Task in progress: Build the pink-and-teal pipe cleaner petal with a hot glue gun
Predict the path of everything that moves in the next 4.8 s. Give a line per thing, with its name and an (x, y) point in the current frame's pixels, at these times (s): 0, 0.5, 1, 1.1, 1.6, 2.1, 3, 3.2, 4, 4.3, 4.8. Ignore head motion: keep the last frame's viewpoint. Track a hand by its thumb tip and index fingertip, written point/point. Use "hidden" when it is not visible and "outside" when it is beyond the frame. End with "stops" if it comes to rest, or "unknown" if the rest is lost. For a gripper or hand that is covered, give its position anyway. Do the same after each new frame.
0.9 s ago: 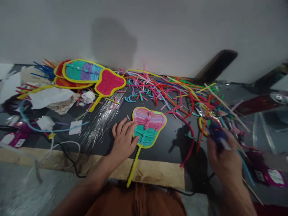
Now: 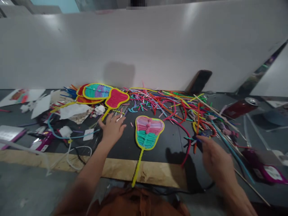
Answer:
short pink pipe cleaner piece: hidden hidden hidden hidden (130, 97) (135, 111) (147, 154) (146, 151) (164, 130) (155, 131) (147, 150)
short pink pipe cleaner piece: hidden hidden hidden hidden hidden hidden hidden hidden hidden (129, 130) (136, 138)
left hand: (123, 123)/(125, 119) (126, 119)/(130, 119) (130, 124)/(135, 121) (130, 125)/(135, 123) (130, 125)/(134, 124) (130, 121)/(133, 116) (146, 153)/(146, 154) (145, 151)/(144, 152) (95, 114)/(95, 114) (120, 126)/(121, 126) (139, 150)/(143, 150)
right hand: (203, 144)/(196, 137) (171, 129)/(164, 126) (130, 104)/(130, 105) (124, 104)/(125, 105) (130, 97)/(131, 100) (139, 111)/(141, 114) (151, 154)/(152, 160) (151, 153)/(152, 160) (165, 134)/(166, 133) (156, 136)/(153, 129) (152, 152)/(148, 153)

